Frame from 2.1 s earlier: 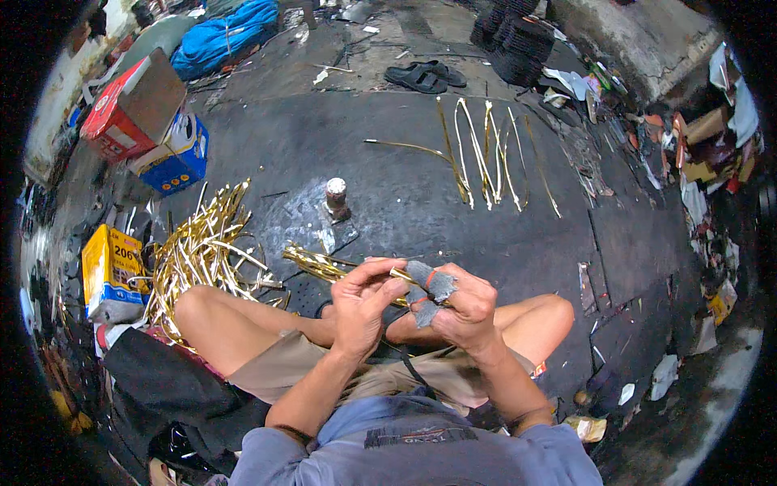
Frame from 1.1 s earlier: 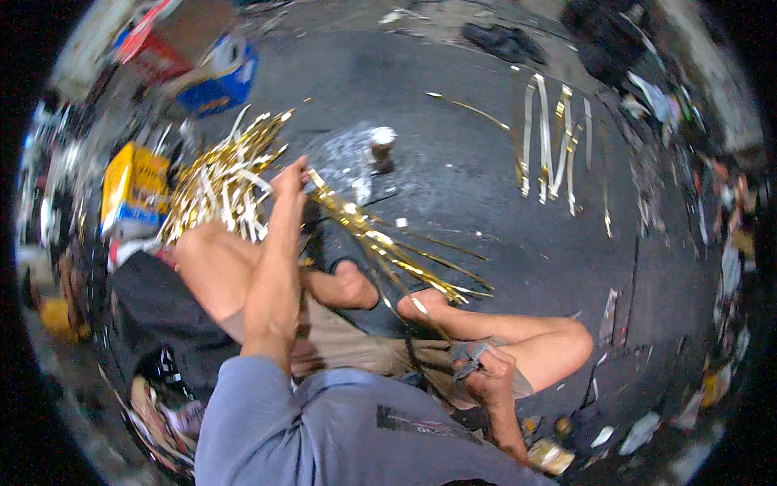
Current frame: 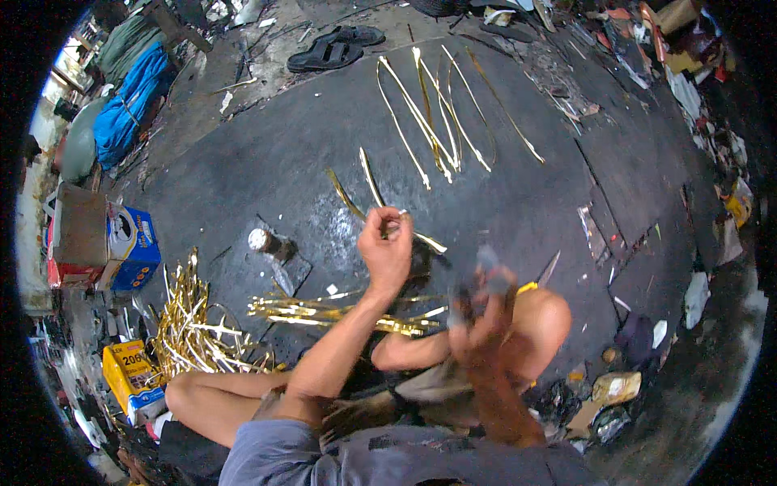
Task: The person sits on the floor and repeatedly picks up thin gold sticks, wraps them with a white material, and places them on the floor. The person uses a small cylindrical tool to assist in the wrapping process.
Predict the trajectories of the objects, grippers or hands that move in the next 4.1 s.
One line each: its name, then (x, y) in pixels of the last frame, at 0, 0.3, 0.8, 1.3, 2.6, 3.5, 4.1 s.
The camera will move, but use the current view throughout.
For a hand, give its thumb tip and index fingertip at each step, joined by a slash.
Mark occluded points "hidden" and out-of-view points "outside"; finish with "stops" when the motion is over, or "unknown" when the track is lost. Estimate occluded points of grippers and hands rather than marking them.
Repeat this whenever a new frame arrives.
thin gold strip: (362, 216) (417, 281) (327, 386) (278, 423) (306, 355) hidden hidden
thin gold strip: (380, 204) (363, 234) (428, 247) (428, 247) (428, 247) (380, 279) (354, 305)
left hand: (406, 217)/(399, 218) (403, 252)/(395, 255) (324, 318)/(320, 310) (290, 345)/(286, 329) (227, 288)/(226, 297) (360, 289)/(354, 279) (329, 344)/(327, 329)
right hand: (457, 301)/(476, 275) (458, 242)/(476, 218) (352, 346)/(342, 311) (318, 379)/(328, 361) (427, 383)/(429, 378) (371, 322)/(373, 295) (351, 370)/(355, 363)

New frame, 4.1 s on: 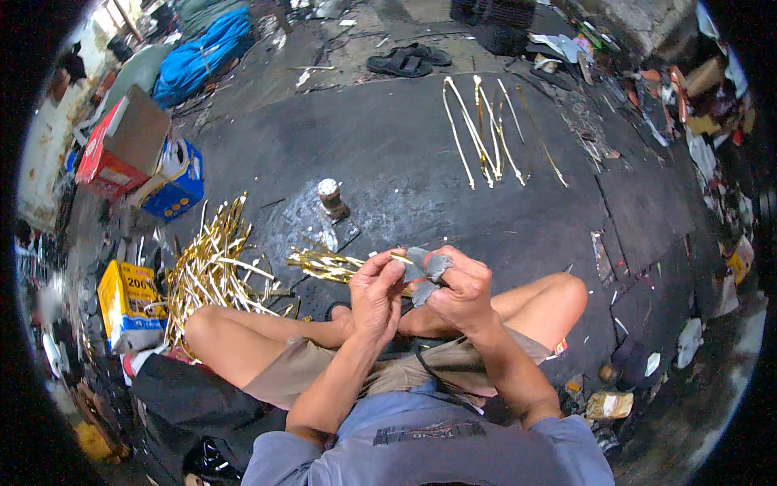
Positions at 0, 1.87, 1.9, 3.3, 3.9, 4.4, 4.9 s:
thin gold strip: (456, 136) (456, 136) (456, 136) hidden (459, 273) (428, 283) (385, 297)
left hand: (399, 262)/(399, 251) (478, 195)/(479, 192) (483, 191)/(484, 187) (532, 204)/(534, 196) (454, 278)/(451, 269) (385, 266)/(387, 266) (280, 228)/(281, 230)
right hand: (418, 283)/(426, 271) (493, 296)/(499, 287) (498, 293)/(504, 283) (542, 244)/(564, 220) (456, 298)/(469, 280) (422, 318)/(440, 306) (460, 356)/(465, 345)

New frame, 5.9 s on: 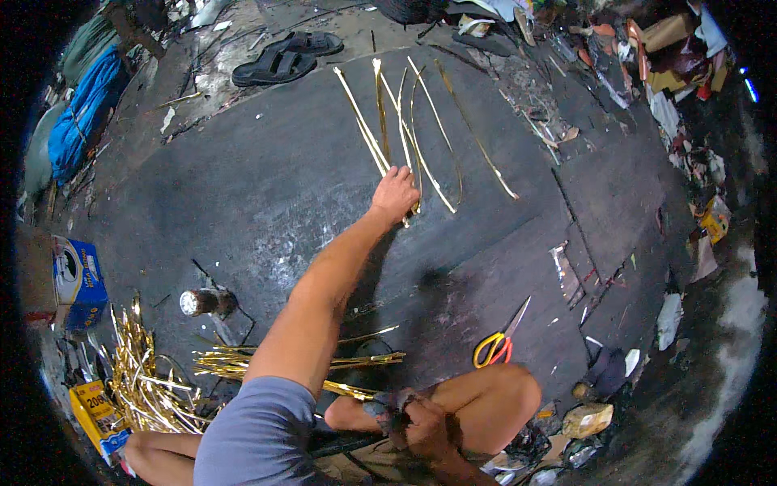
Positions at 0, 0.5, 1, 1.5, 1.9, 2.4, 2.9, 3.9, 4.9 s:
thin gold strip: (368, 131) (352, 289) (289, 433) (286, 442) (264, 454) (239, 424) (272, 409) hidden hidden
thin gold strip: hidden (383, 134) (383, 134) (383, 134) (383, 134) (383, 134) (383, 134) (345, 223) (174, 422)
thin gold strip: hidden (369, 153) (369, 153) (369, 153) (369, 153) (369, 153) (369, 153) (334, 196) (359, 292)
left hand: (404, 196)/(405, 194) (337, 350)/(335, 347) (263, 438)/(251, 423) (256, 441)/(248, 424) (246, 448)/(245, 440) (150, 365)/(153, 368) (165, 333)/(166, 339) (345, 248)/(342, 243) (150, 444)/(140, 439)
right hand: (376, 418)/(385, 404) (392, 408)/(409, 375) (296, 458)/(281, 436) (284, 474)/(288, 465) outside/(286, 482) (330, 481)/(326, 476) (386, 467)/(393, 464) (388, 419)/(400, 406) (364, 377)/(357, 335)

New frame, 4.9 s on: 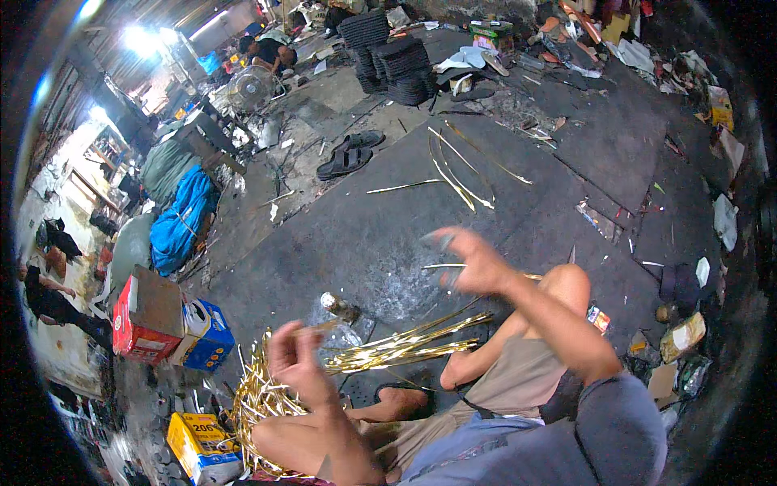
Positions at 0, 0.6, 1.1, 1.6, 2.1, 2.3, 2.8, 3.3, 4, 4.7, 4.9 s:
thin gold strip: (325, 326) (378, 345) (379, 349) (369, 363) (400, 373) (426, 348) hidden hidden hidden hidden hidden
thin gold strip: (447, 265) (484, 268) (484, 268) (484, 268) (484, 268) (484, 268) (489, 273) (430, 304) (385, 340) (400, 365) (422, 341)
left hand: (302, 334)/(295, 329) (359, 341)/(352, 336) (350, 351)/(351, 349) (287, 342)/(291, 343) (307, 355)/(309, 363) (374, 321)/(366, 319) (431, 251)/(423, 252) (414, 300)/(409, 297) (368, 329)/(369, 330) (300, 351)/(301, 357) (331, 341)/(308, 345)
right hand: (452, 278)/(440, 245) (381, 358)/(375, 339) (382, 378)/(385, 356) (455, 385)/(451, 376) (494, 377)/(491, 371) (484, 363)/(486, 361) (466, 344)/(476, 329) (433, 321)/(432, 304) (409, 354)/(405, 340) (493, 375)/(493, 370) (490, 359)/(492, 351)

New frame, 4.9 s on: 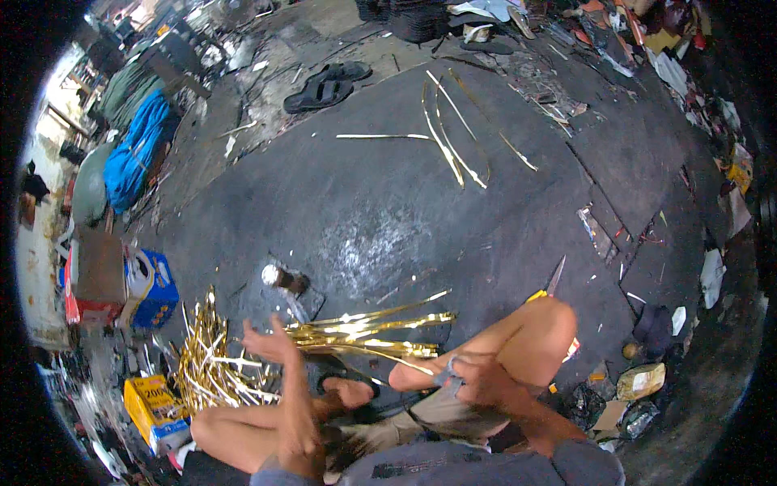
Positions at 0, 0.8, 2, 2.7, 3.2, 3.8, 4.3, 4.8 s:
thin gold strip: (437, 140) (455, 259) (366, 322) (357, 360) (302, 403) (324, 382) (361, 353) hidden
thin gold strip: (384, 136) (435, 169) (309, 306) (321, 291) (321, 291) (321, 291) (321, 291) (325, 279)
left hand: (271, 319)/(247, 323) (438, 278)/(437, 280) (333, 318)/(321, 292) (340, 350)/(339, 332) (288, 378)/(288, 378) (237, 333)/(241, 337) (277, 312)/(272, 316) (279, 299)/(261, 298)
right hand: (445, 385)/(449, 375) (465, 336)/(469, 324) (403, 333)/(399, 292) (358, 372)/(357, 358) (323, 418)/(317, 405) (428, 416)/(430, 410) (451, 382)/(455, 377) (386, 355)/(381, 333)

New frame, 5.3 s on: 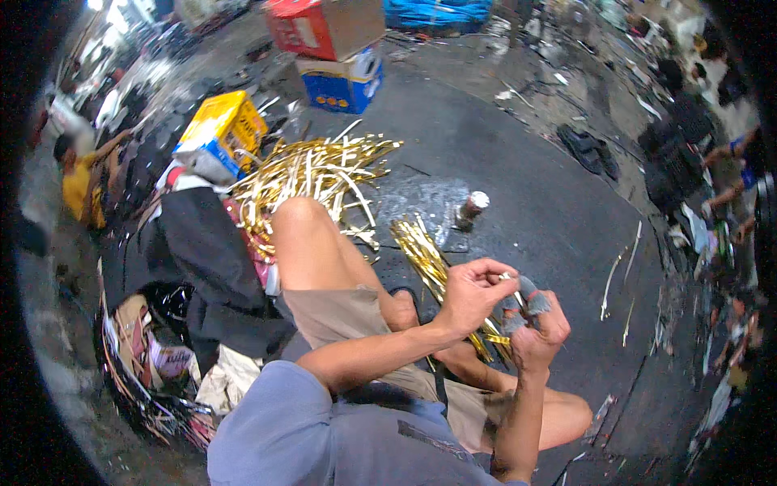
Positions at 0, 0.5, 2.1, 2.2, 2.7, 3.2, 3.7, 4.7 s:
thin gold strip: (608, 283) (608, 283) (620, 264) (619, 271) (632, 321) (567, 339) (541, 321) (517, 317)
left hand: (516, 282)/(516, 274) (498, 292)/(505, 284) (585, 312)/(597, 307) (589, 314)/(598, 311) (586, 337)/(590, 333) (539, 311)/(541, 304) (513, 273)/(513, 274) (421, 188)/(407, 174)
right hand: (511, 309)/(524, 299) (507, 310)/(519, 309) (606, 394)/(601, 383) (605, 395)/(600, 384) (580, 356)/(605, 344) (530, 338)/(543, 332) (504, 350)/(521, 345) (493, 383)/(498, 380)

